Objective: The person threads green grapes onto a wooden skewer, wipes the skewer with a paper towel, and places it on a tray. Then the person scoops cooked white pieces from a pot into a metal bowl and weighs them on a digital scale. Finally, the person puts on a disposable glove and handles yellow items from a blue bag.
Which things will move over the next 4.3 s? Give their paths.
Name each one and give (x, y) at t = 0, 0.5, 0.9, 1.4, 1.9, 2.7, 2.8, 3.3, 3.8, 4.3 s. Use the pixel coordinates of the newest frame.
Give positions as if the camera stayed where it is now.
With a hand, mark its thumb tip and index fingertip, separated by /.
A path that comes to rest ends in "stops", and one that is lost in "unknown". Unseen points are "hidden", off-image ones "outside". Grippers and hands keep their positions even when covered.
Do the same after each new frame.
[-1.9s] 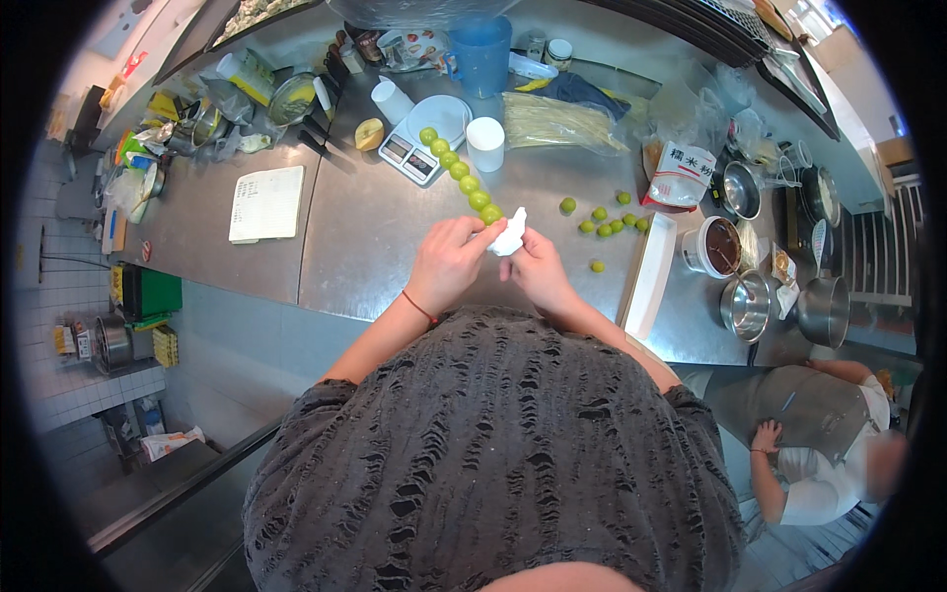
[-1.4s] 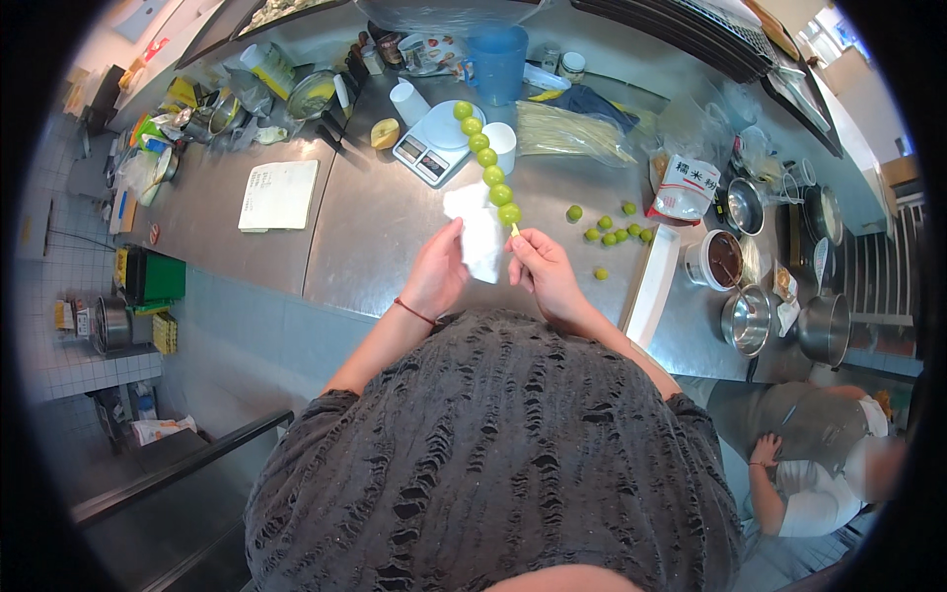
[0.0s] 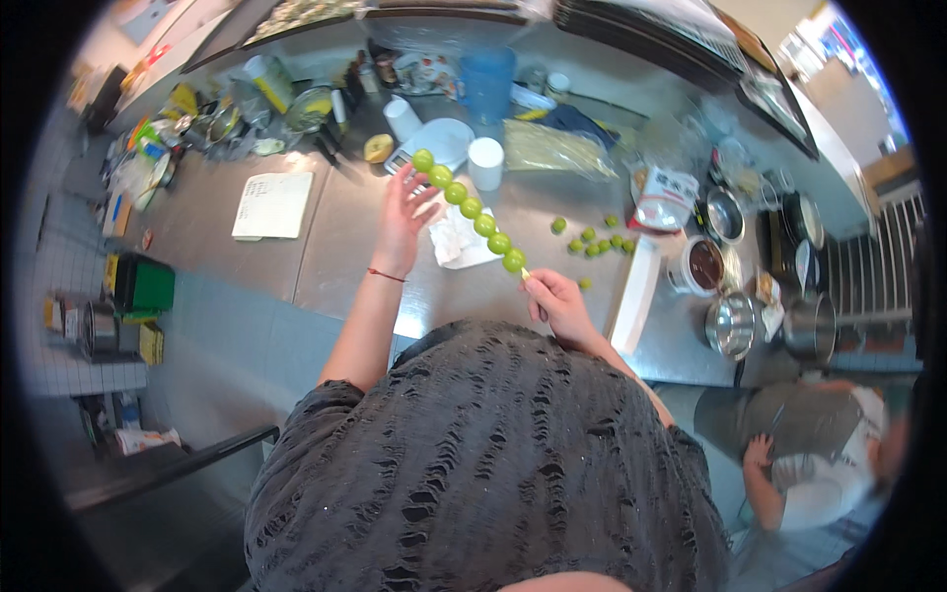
wooden skewer: (479, 218) (549, 273) (567, 292) (569, 300) (611, 296) (557, 278) (572, 289) (598, 284) (582, 269) (753, 349)
green grape: (423, 160) (489, 254) hidden hidden hidden (517, 230) stops
green grape: (440, 176) (502, 259) (527, 274) hidden hidden (522, 244) stops
green grape: (456, 192) (526, 262) (546, 278) (548, 285) (525, 256) (533, 252) stops
green grape: (471, 207) (533, 269) (558, 288) (557, 295) (612, 292) hidden hidden hidden (491, 236) (491, 236)
green grape: (485, 225) (551, 277) (571, 296) (572, 303) (619, 305) hidden hidden hidden (509, 234) (509, 234)
green grape: (499, 243) (569, 284) (587, 306) (588, 313) (626, 320) (572, 293) (556, 282) (499, 252) (508, 254) (524, 256)
green grape: (513, 260) (587, 291) (603, 315) (603, 321) (634, 331) (587, 302) (601, 313) (622, 319) (597, 277) (546, 210)
left hand: (396, 179)/(412, 167) (513, 276)/(531, 220) (531, 295)/(544, 258) (549, 301)/(553, 281) (525, 266)/(528, 254) (570, 305)/(577, 285) (556, 293)/(561, 274) (504, 263)/(507, 246) (592, 288)/(604, 265) (545, 245)/(545, 184)
right hand: (530, 281)/(521, 288) (609, 296)/(600, 310) (624, 318)/(613, 332) (624, 327)/(614, 341) (647, 343)/(638, 350) (609, 312)/(599, 325) (619, 322)/(610, 334) (636, 331)/(626, 340) (634, 306)/(624, 320) (762, 396)/(750, 413)

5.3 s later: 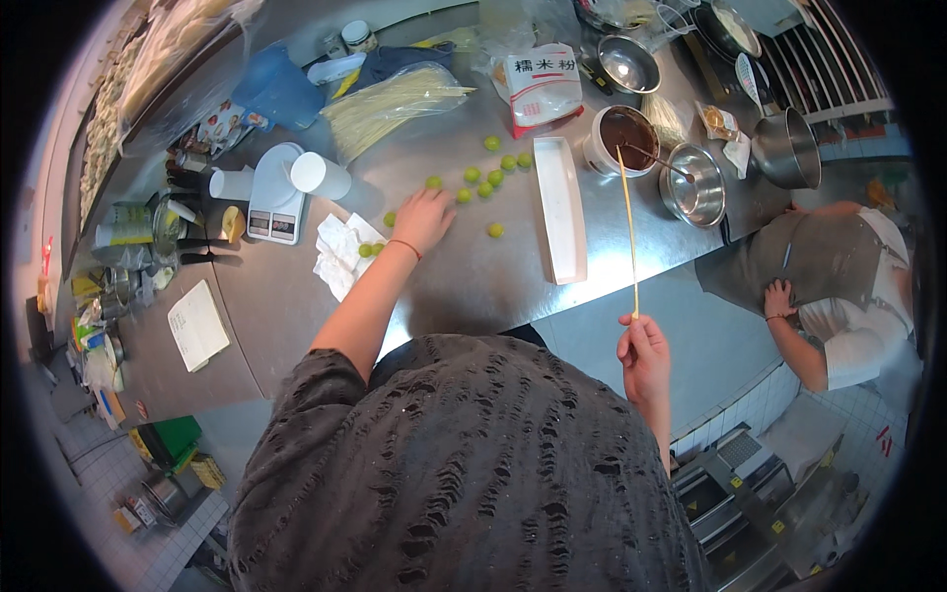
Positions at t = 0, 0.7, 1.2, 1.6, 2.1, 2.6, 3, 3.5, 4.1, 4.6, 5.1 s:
wooden skewer: (630, 234) (581, 199) (522, 224) (491, 253) (479, 267) (456, 282) (451, 272) (427, 249) (416, 213) (411, 205) (447, 207)
green grape: hidden (431, 187) (302, 244) (293, 243) (300, 225) (303, 224) (312, 219) (379, 237) (475, 254) (471, 242) (502, 248)
left hand: (455, 219)/(453, 197) (423, 204)/(428, 171) (301, 275)/(284, 215) (281, 272)/(279, 221) (269, 238)/(301, 209) (266, 237)/(303, 210) (276, 231)/(315, 200) (352, 243)/(391, 218) (457, 253)/(480, 242) (456, 242)/(475, 233) (456, 259)/(464, 243)
right hand: (638, 320)/(625, 321) (634, 304)/(638, 296) (634, 350)/(637, 336) (618, 370)/(620, 357) (604, 371)/(603, 359) (587, 368)/(584, 357) (579, 364)/(577, 354) (546, 332)/(539, 329) (514, 287)/(508, 293) (505, 271)/(496, 281) (525, 271)/(515, 281)

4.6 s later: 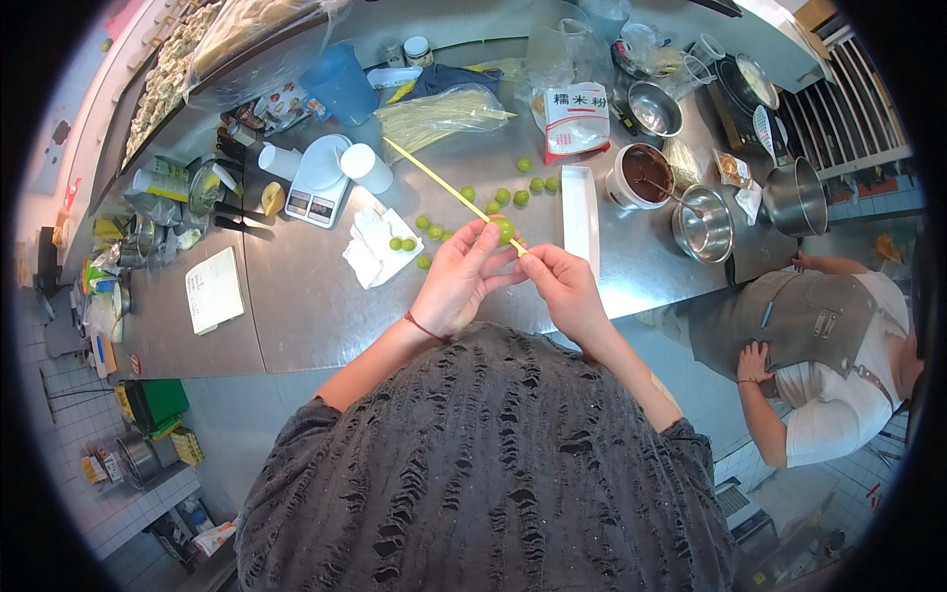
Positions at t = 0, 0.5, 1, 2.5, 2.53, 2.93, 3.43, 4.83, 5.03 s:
wooden skewer: (456, 192) (483, 204) (502, 220) (479, 254) (480, 254) (479, 245) (474, 233) (494, 244) (494, 253)
green grape: (447, 237) (447, 237) (447, 237) (447, 237) (447, 237) hidden hidden (418, 196) (419, 195)
green grape: (423, 262) (423, 262) (423, 262) (406, 213) (407, 213) (434, 218) (493, 253) (527, 271) (525, 277)
green grape: (502, 231) (525, 246) (542, 262) (534, 286) (534, 286) (533, 285) (520, 276) (544, 286) (542, 291)
left hand: (491, 226)/(505, 225) (484, 250)/(491, 243) (370, 277)/(375, 257) (416, 223)/(398, 206) (416, 224)/(399, 207) (421, 222)/(407, 197) (483, 254)/(472, 224) (402, 194)/(426, 188) (402, 194)/(427, 192)
right hand: (527, 259)/(518, 269) (542, 268)/(533, 277) (555, 283)/(547, 292) (553, 309)/(558, 309) (553, 309)/(558, 309) (550, 306)/(546, 306) (533, 298)/(528, 303) (560, 306)/(556, 305) (557, 312)/(554, 313)

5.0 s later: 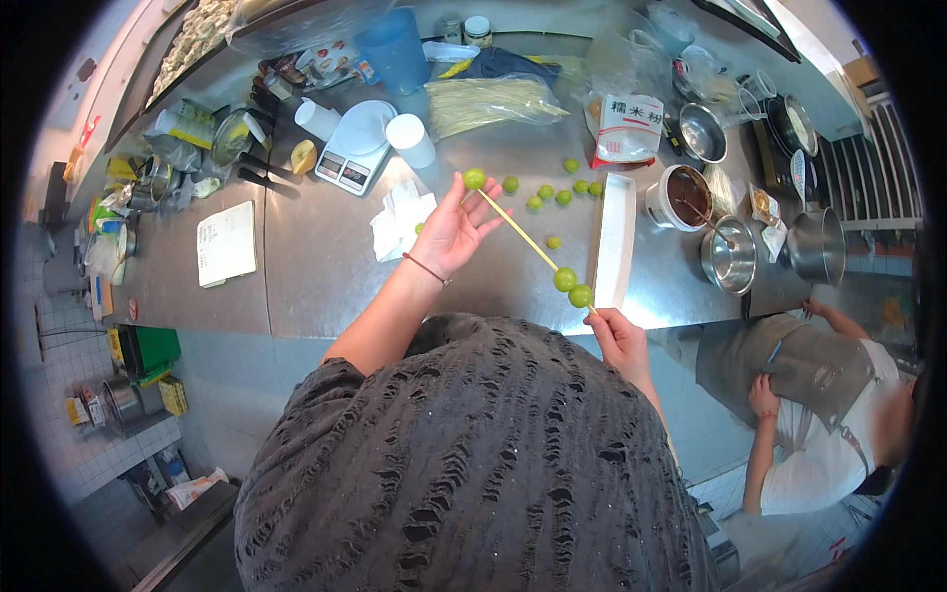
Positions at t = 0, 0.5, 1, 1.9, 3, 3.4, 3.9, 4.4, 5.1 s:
wooden skewer: (539, 250) (540, 253) (527, 230) (549, 247) (543, 251) (539, 240) (537, 237) (546, 242) (545, 237)
green grape: (464, 207) (464, 207) (464, 207) (464, 207) (464, 207) (464, 207) (468, 193) (472, 183) (489, 180)
green grape: (474, 221) (474, 221) (474, 221) (491, 180) (492, 184) (513, 200) (532, 231) (542, 235) (543, 233)
green grape: (473, 179) (480, 185) (537, 242) (558, 259) (553, 263) (546, 250) (544, 247) (554, 254) (554, 251)
green grape: (565, 280) (565, 284) (549, 261) (570, 275) (565, 281) (558, 269) (555, 265) (565, 271) (566, 270)
green grape: (580, 296) (581, 301) (564, 278) (583, 292) (579, 298) (570, 286) (567, 281) (575, 289) (579, 288)
left hand: (455, 175)/(480, 176) (462, 181)/(484, 187) (527, 237)/(537, 234) (478, 179)/(494, 180) (480, 183)/(495, 181) (505, 203)/(522, 200) (467, 208)/(463, 192) (461, 173)/(477, 185) (480, 178)/(489, 172)
right hand: (592, 320)/(588, 320) (593, 325)/(589, 325) (575, 303)/(568, 304) (594, 315)/(587, 318) (589, 321)/(581, 325) (580, 309)/(573, 312) (576, 300)/(568, 306) (585, 309)/(577, 313) (588, 310)/(580, 313)

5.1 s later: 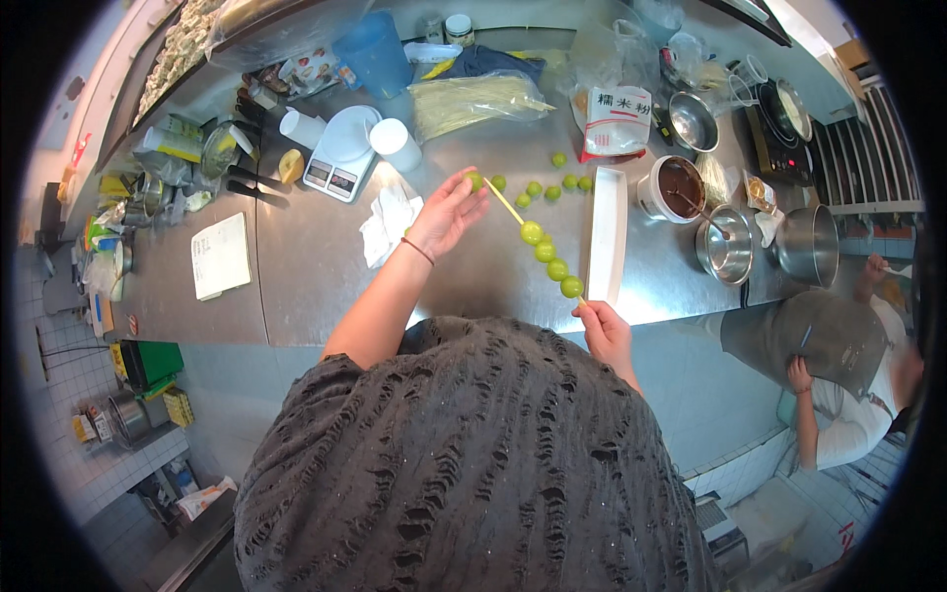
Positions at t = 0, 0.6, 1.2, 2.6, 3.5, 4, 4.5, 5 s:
wooden skewer: (534, 237) (532, 242) (526, 243) (539, 231) (512, 247) (514, 249) (515, 243) (511, 256)
green grape: (475, 181) (477, 187) (474, 185) (527, 209) (493, 227) (495, 231) (495, 222) (493, 239)
green grape: (531, 232) (529, 237) (523, 240) (539, 228) (508, 243) (511, 247) (510, 238) (508, 252)
green grape: (545, 250) (542, 255) (537, 256) (549, 247) (523, 260) (526, 264) (525, 255) (522, 267)
green grape: (408, 232) (408, 232) (408, 232) (411, 234) (449, 189) (456, 193) (480, 207) (480, 226)
green grape: (556, 269) (556, 273) (551, 274) (558, 266) (537, 277) (539, 280) (538, 273) (536, 282)
green grape: (571, 287) (569, 289) (564, 291) (566, 282) (550, 291) (554, 296) (551, 287) (550, 295)
left hand: (465, 180)/(474, 173) (479, 201)/(480, 172) (468, 185)/(461, 157) (409, 228)/(408, 213) (433, 184)/(453, 187) (440, 188)/(459, 189) (474, 208)/(488, 204) (411, 244)/(418, 229)
right hand: (581, 309)/(573, 312) (582, 314)/(575, 317) (577, 313)/(567, 318) (576, 302)/(564, 306) (565, 311)/(554, 317) stops

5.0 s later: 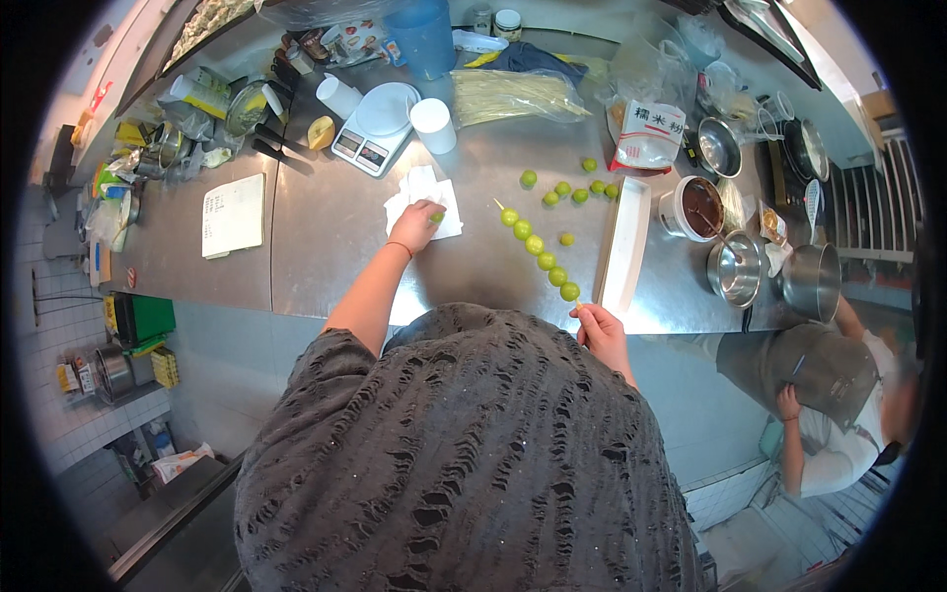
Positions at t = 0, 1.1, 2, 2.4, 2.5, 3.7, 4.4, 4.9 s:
wooden skewer: (537, 249) (531, 242) (537, 233) (546, 236) (543, 231) (508, 219) (623, 240) (624, 235)
white paper towel: (423, 204) (423, 204) (423, 204) (423, 204) (423, 204) (495, 160) (443, 241) (438, 232)
green grape: (522, 229) (513, 221) (525, 213) (540, 220) (534, 210) (494, 191) (629, 214) (628, 215)
green grape: (534, 244) (528, 238) (537, 232) (548, 240) (543, 230) (503, 210) (626, 229) (625, 227)
green grape: (546, 260) (541, 255) (547, 251) (554, 258) (551, 250) (514, 230) (623, 243) (623, 239)
green grape: (509, 216) (499, 209) (514, 194) (531, 200) (521, 190) (484, 176) (635, 203) (635, 206)
green grape: (436, 216) (479, 182) (505, 178) (519, 178) (509, 169) (475, 161) (640, 192) (639, 198)
green grape: (558, 277) (554, 271) (555, 268) (560, 276) (558, 269) (525, 249) (619, 258) (619, 252)
green grape: (570, 292) (567, 288) (562, 284) (565, 290) (564, 287) (534, 268) (616, 274) (618, 265)
left hand: (434, 225)/(443, 212) (465, 178)/(480, 181) (486, 172)/(504, 167) (476, 183)/(495, 157) (447, 190)/(431, 160) (468, 167)/(499, 162) (424, 236)/(444, 233) (419, 224)/(438, 222)
right hand: (581, 310)/(570, 315) (579, 308)/(569, 312) (569, 305)/(559, 303) (570, 305)/(558, 305) (570, 305)/(557, 305) (546, 290)/(532, 298) (609, 291)/(605, 288) (612, 279)/(615, 279)

